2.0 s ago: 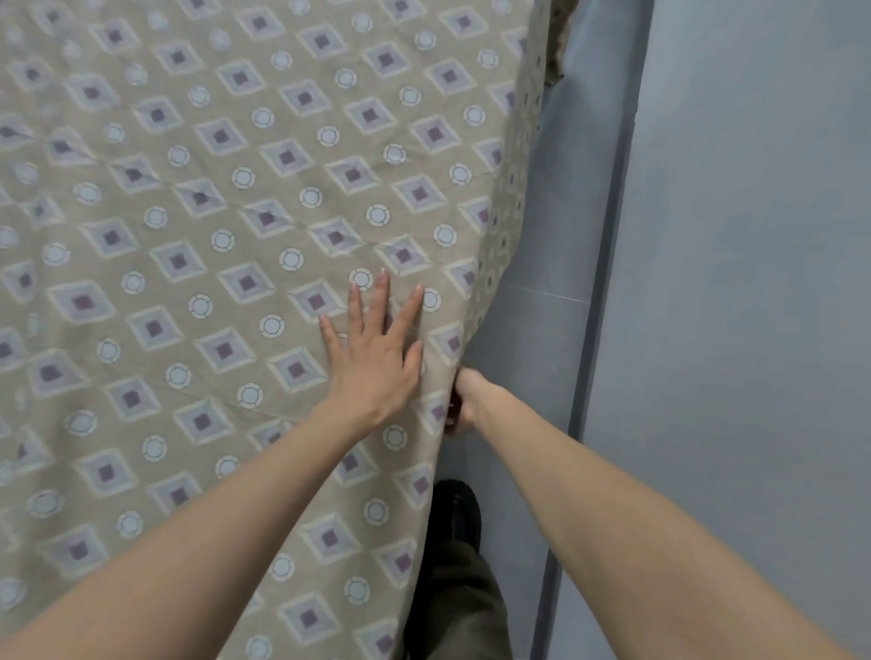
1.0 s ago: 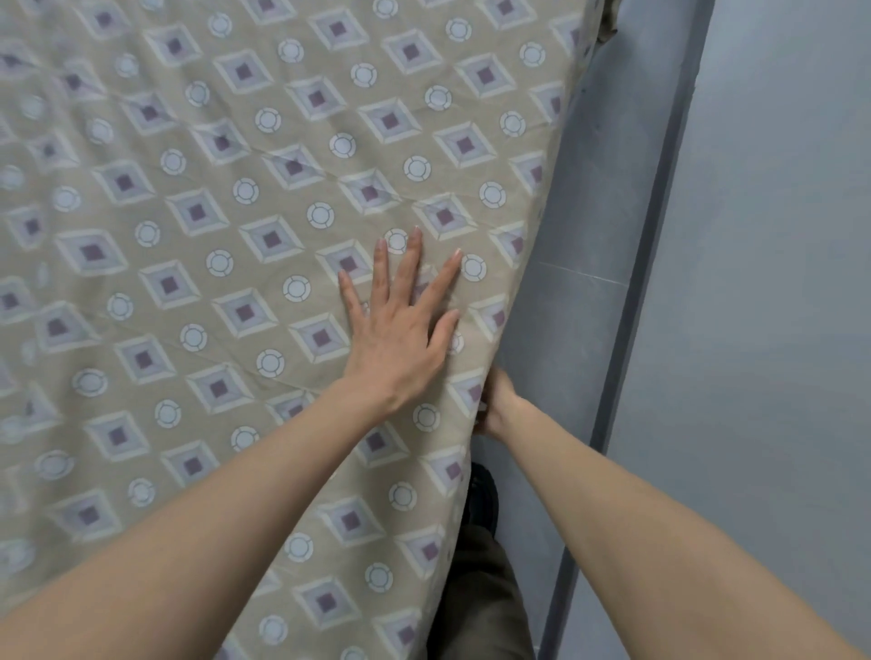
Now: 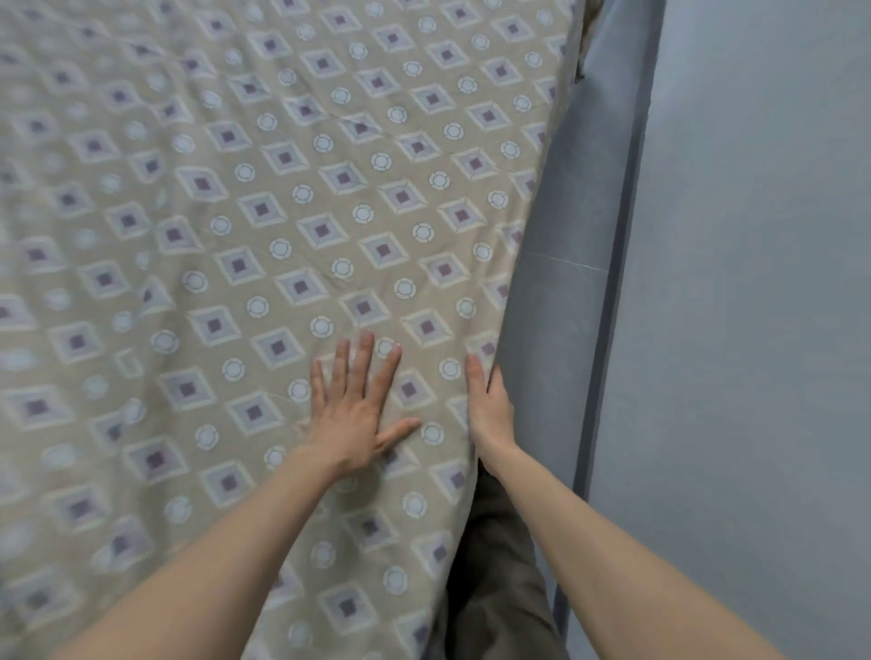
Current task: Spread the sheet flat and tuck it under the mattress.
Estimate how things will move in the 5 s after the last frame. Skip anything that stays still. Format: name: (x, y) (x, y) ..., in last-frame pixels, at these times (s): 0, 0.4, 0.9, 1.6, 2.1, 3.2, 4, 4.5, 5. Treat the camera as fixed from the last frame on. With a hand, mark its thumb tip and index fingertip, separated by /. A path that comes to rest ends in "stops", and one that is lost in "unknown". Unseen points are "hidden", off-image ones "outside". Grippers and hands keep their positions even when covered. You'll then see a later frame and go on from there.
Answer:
beige diamond-patterned bed sheet: (259, 231) (182, 395) (144, 462) (277, 69) (277, 69) (277, 69) (277, 69) outside outside
left hand: (424, 419)/(394, 341) outside/(278, 581) outside outside unknown
right hand: (470, 353)/(474, 352) (367, 585)/(426, 527) outside/(388, 648) outside unknown

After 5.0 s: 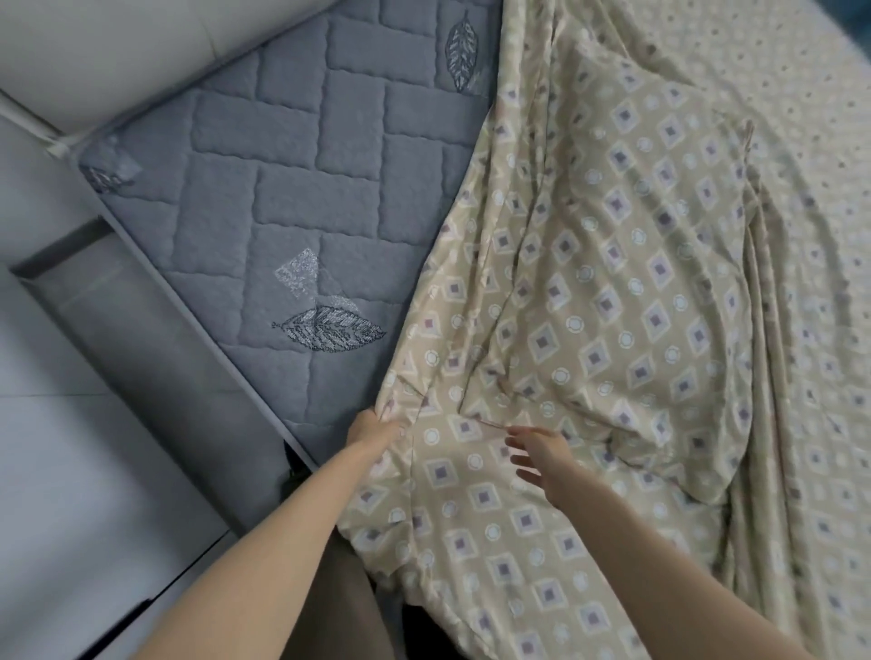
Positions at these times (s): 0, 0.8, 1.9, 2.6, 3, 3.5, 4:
beige diamond-patterned bed sheet: (789, 354) (391, 426) (142, 275) (145, 278) (154, 272) (543, 76) (543, 76)
beige diamond-patterned pillow: (629, 269) (629, 269) (629, 269) (629, 269) (629, 269) (629, 269) (430, 218)
left hand: (398, 421)/(386, 420) (270, 359)/(236, 368) outside (9, 198)/(19, 202) (67, 197)/(48, 184) (246, 137)/(245, 122) (374, 149)/(349, 131)
right hand: (518, 436)/(506, 432) (301, 237)/(326, 300) (81, 96)/(68, 88) (104, 121)/(92, 107) (165, 149)/(162, 150) (397, 194)/(422, 208) (423, 222)/(443, 266)

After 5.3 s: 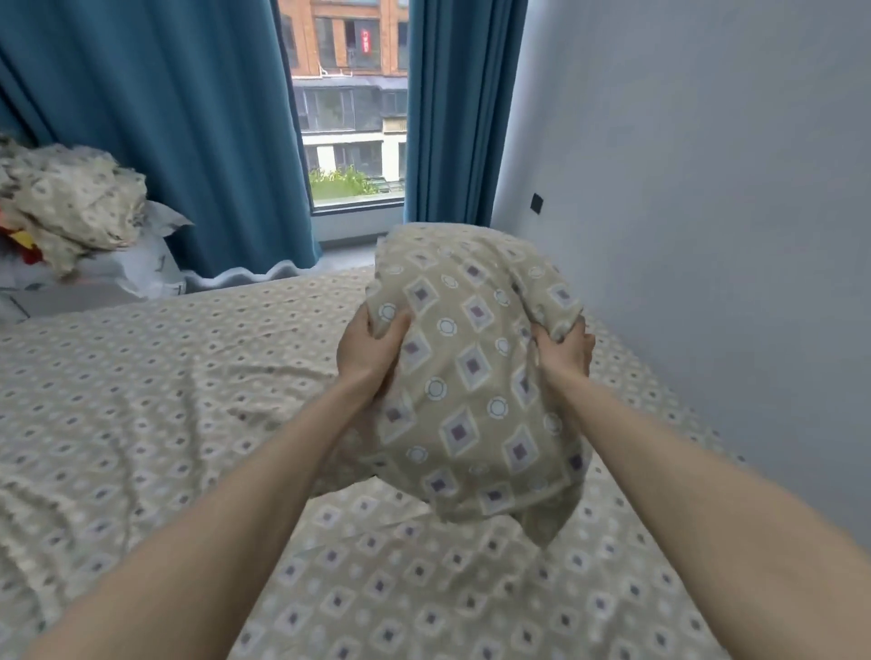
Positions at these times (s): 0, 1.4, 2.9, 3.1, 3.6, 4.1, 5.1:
beige diamond-patterned bed sheet: (259, 381) (259, 381) outside outside outside outside outside
beige diamond-patterned pillow: (463, 367) outside outside outside outside outside hidden
left hand: (414, 312)/(382, 296) outside outside outside outside outside outside
right hand: (537, 322)/(574, 313) outside outside outside outside outside outside

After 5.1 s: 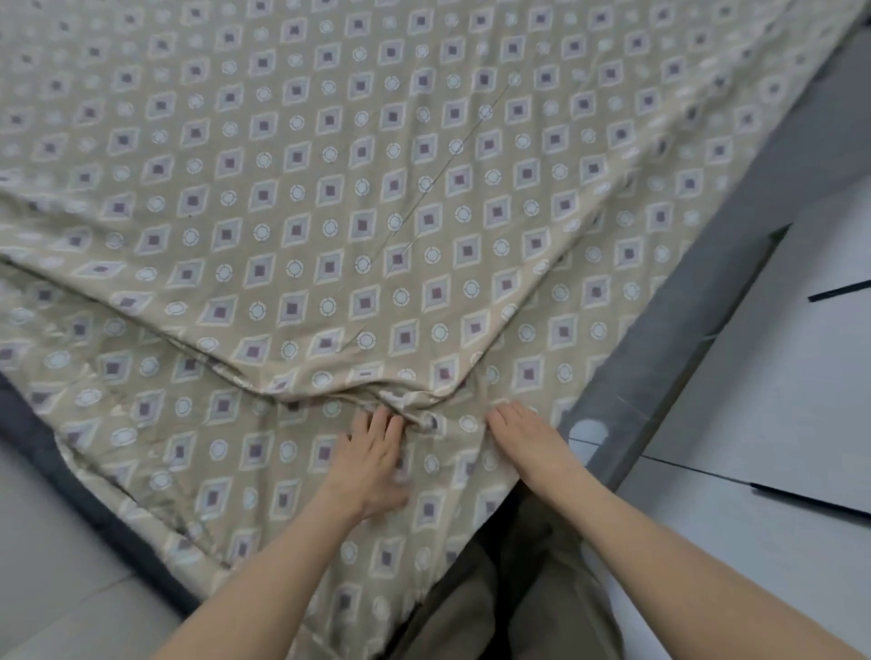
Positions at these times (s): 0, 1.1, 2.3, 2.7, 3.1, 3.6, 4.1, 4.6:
beige diamond-patterned bed sheet: (367, 218) (400, 261) (450, 284) (467, 272) (464, 279) (444, 254) (384, 141) (384, 141)
left hand: (409, 474)/(401, 424) (394, 499)/(395, 503) (529, 414)/(554, 371) (535, 431)/(563, 376) (534, 439)/(564, 378) (489, 421)/(531, 390) (389, 383)/(391, 342) (288, 515)/(266, 494)
right hand: (535, 488)/(504, 449) (524, 475)/(519, 477) (540, 410)/(524, 420) (548, 396)/(521, 420) (556, 418)/(545, 420) (581, 419)/(569, 409) (529, 326)/(506, 328) (367, 383)/(356, 402)

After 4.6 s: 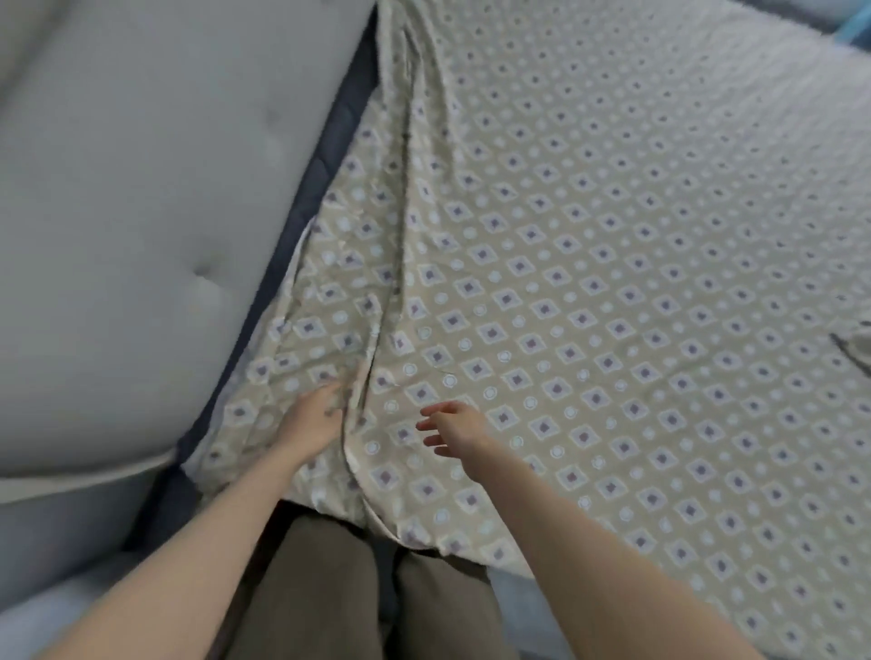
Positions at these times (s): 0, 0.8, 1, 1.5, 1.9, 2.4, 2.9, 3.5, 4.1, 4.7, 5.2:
beige diamond-patterned bed sheet: (585, 272) (585, 272) (585, 272) (417, 379) (407, 407) (401, 381) (396, 402) (382, 394) (390, 382) (386, 395) (379, 397)
left hand: (340, 405)/(342, 380) (240, 528)/(227, 522) (260, 498)/(242, 498) (253, 495)/(256, 500) (216, 515)/(223, 518) (211, 471)/(176, 470) (171, 488)/(172, 489) (170, 484)/(157, 503) (214, 493)/(210, 504) (155, 491)/(145, 499) (175, 482)/(164, 489)
right hand: (437, 418)/(422, 416) (273, 448)/(254, 445) (257, 453)/(224, 440) (243, 439)/(235, 441) (206, 463)/(211, 461) (241, 409)/(220, 393) (211, 417)/(208, 417) (226, 424)/(202, 426) (220, 441)/(211, 427) (256, 425)/(219, 432) (228, 433)/(194, 425)

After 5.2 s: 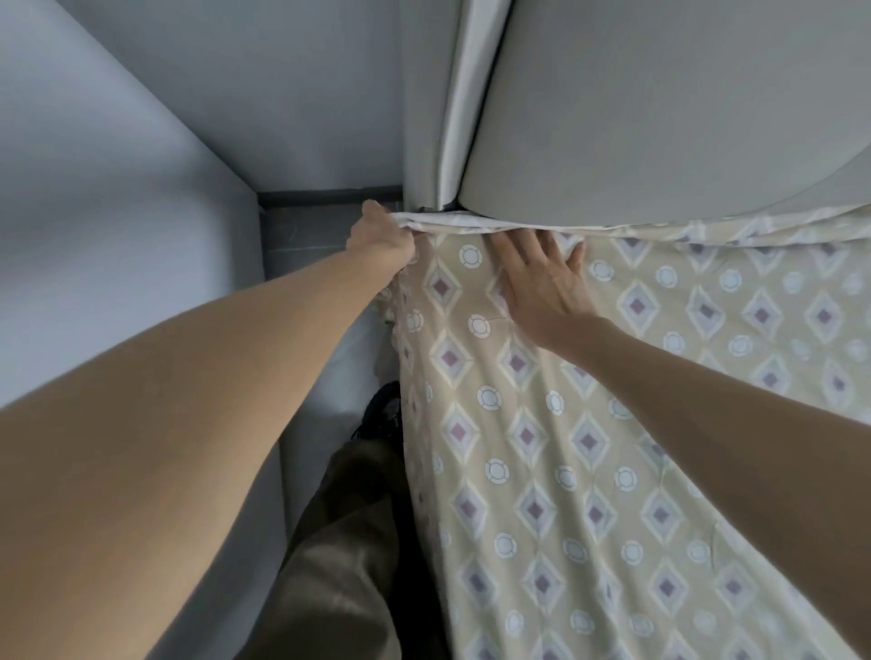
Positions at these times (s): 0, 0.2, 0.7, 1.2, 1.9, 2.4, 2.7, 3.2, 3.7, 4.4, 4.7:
beige diamond-patterned bed sheet: (612, 449) (612, 442) (602, 450) (599, 450) (599, 451) (592, 442) (609, 465) (668, 470) (682, 466) (678, 476) (680, 475)
left hand: (400, 231)/(382, 220) (402, 230)/(389, 222) (422, 258)/(439, 232) (419, 270)/(450, 209) (432, 260)/(445, 220) (424, 269)/(437, 214) (438, 264)/(439, 227) (569, 273)/(589, 226) (590, 267)/(583, 216) (591, 266)/(575, 218) (580, 281)/(590, 221)
right hand: (502, 272)/(493, 222) (495, 274)/(484, 217) (476, 269)/(472, 212) (497, 282)/(472, 197) (501, 292)/(472, 202) (487, 284)/(454, 199) (520, 286)/(522, 225) (659, 244)/(664, 216) (645, 233)/(653, 205) (596, 266)/(633, 204) (594, 274)/(629, 210)

